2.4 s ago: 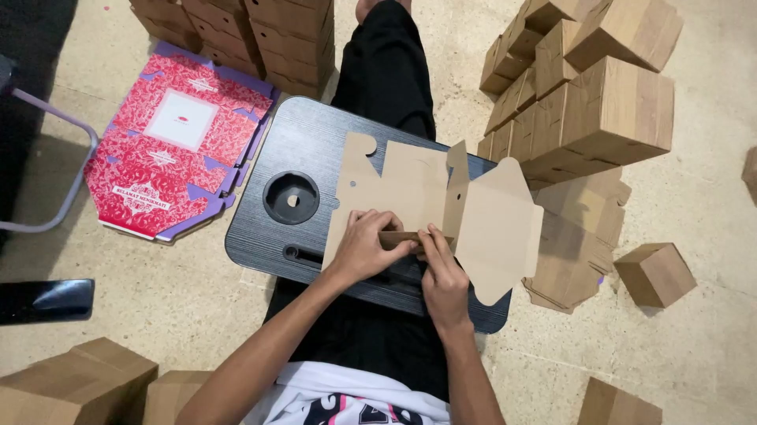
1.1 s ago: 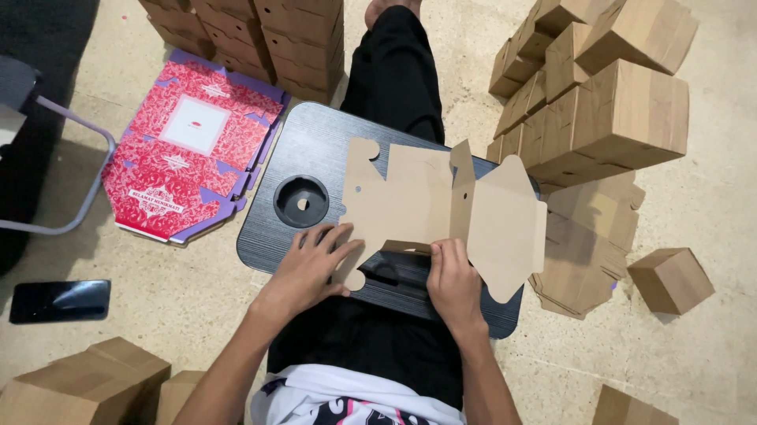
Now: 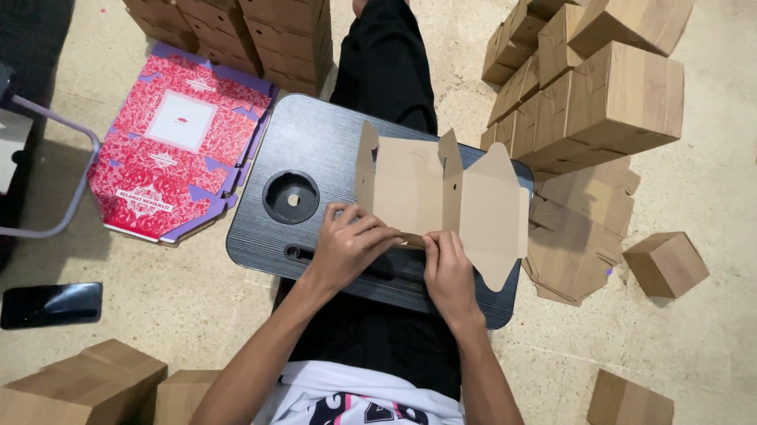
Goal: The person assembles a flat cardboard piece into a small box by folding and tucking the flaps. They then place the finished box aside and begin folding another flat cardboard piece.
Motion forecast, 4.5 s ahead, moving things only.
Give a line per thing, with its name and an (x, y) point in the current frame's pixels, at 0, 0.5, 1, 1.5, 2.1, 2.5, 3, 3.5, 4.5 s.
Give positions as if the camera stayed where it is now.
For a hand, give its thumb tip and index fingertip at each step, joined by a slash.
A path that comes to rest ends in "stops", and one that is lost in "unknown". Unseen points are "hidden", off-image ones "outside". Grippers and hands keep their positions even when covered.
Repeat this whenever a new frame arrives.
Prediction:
left hand: (398, 237)/(395, 233) (411, 236)/(408, 235) (415, 240)/(413, 238) (409, 243)/(404, 240) (411, 247)/(406, 243) (415, 249)/(409, 245) (398, 240)/(391, 237) (406, 237)/(407, 233) (421, 252)/(419, 248)
right hand: (427, 236)/(426, 244) (427, 237)/(423, 244) (427, 237)/(421, 246) (424, 241)/(420, 250) (422, 240)/(418, 249) (418, 244)/(413, 249) (434, 243)/(424, 240) (428, 242)/(420, 240) (480, 212)/(464, 201)

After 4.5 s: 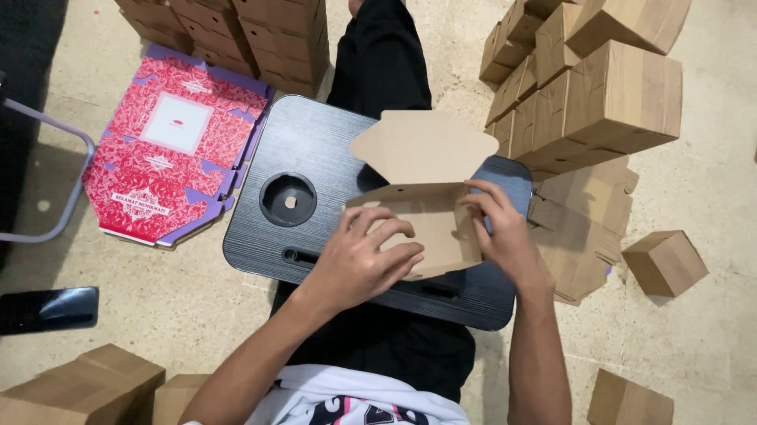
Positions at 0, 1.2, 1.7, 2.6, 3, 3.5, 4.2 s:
wood-patterned cardboard box: (420, 213) (440, 225) (445, 226) (436, 224) (438, 227) (404, 209) (409, 202)
left hand: (417, 255)/(415, 250) (430, 289)/(433, 283) (434, 290)/(433, 263) (398, 277)/(414, 264) (396, 348)/(433, 276) (394, 265)/(394, 254) (415, 244)/(414, 220)
right hand: (477, 213)/(460, 202) (443, 288)/(432, 247) (433, 306)/(442, 246) (475, 291)/(444, 278) (458, 261)/(440, 248) (422, 231)/(409, 209) (442, 272)/(434, 265)

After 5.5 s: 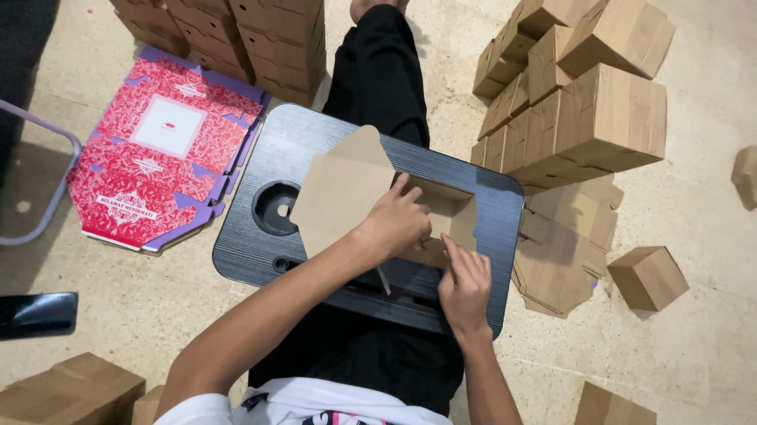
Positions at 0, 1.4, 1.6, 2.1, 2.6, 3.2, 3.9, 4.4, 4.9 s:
wood-patterned cardboard box: (405, 213) (405, 212) (404, 213) (402, 213) (404, 210) (448, 222) (435, 224) (437, 216) (440, 218)
left hand: (416, 249)/(420, 232) (372, 284)/(395, 264) (373, 259)/(378, 254) (380, 247)/(379, 245) (407, 251)/(410, 246) (395, 241)/(397, 224) (392, 257)/(381, 213) (381, 158)/(388, 151) (385, 191)/(397, 167)
right hand: (448, 254)/(441, 238) (432, 249)/(437, 264) (433, 248)/(434, 259) (429, 253)/(435, 267) (421, 259)/(420, 265) (414, 288)/(410, 279) (472, 231)/(482, 214) (492, 197)/(505, 178) (514, 223)/(509, 197)

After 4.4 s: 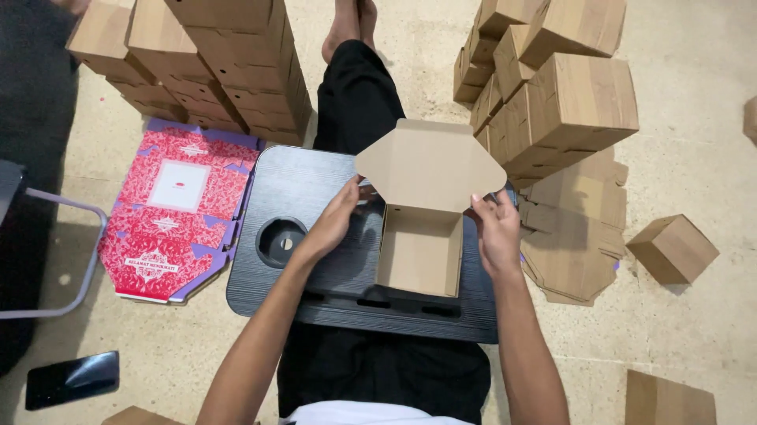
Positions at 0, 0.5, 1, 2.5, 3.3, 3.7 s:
wood-patterned cardboard box: (423, 224) (423, 226) (413, 240) (411, 235) stops
left hand: (357, 180)/(367, 172) (364, 210)/(373, 186) (373, 232)/(376, 217) (386, 272)/(387, 254) (376, 260)/(365, 218) (374, 256)/(366, 215)
right hand: (474, 197)/(485, 176) (496, 218)/(489, 194) (450, 251)/(471, 208) (445, 276)/(446, 254) (445, 257)/(455, 224) (461, 246)/(456, 216)

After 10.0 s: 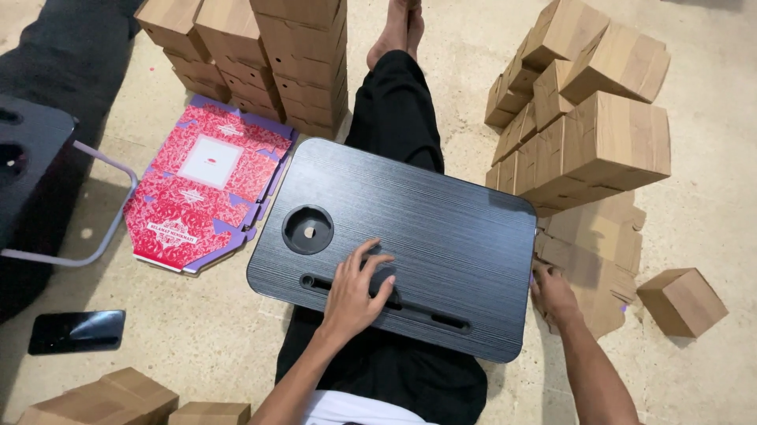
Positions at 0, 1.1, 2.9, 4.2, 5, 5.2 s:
flat brown die-cut cardboard sheet: (585, 262) (581, 264) (614, 326) (433, 281) (400, 299) (386, 308)
left hand: (392, 278)/(392, 260) (392, 278)/(391, 262) (392, 279)/(395, 269) (322, 285)/(333, 241) (373, 262)/(375, 253) (390, 240)/(383, 221)
right hand: (528, 282)/(534, 267) (557, 289)/(561, 293) (741, 380)/(711, 370) (415, 188)/(409, 191) (438, 210)/(463, 187) (412, 214)/(442, 191)

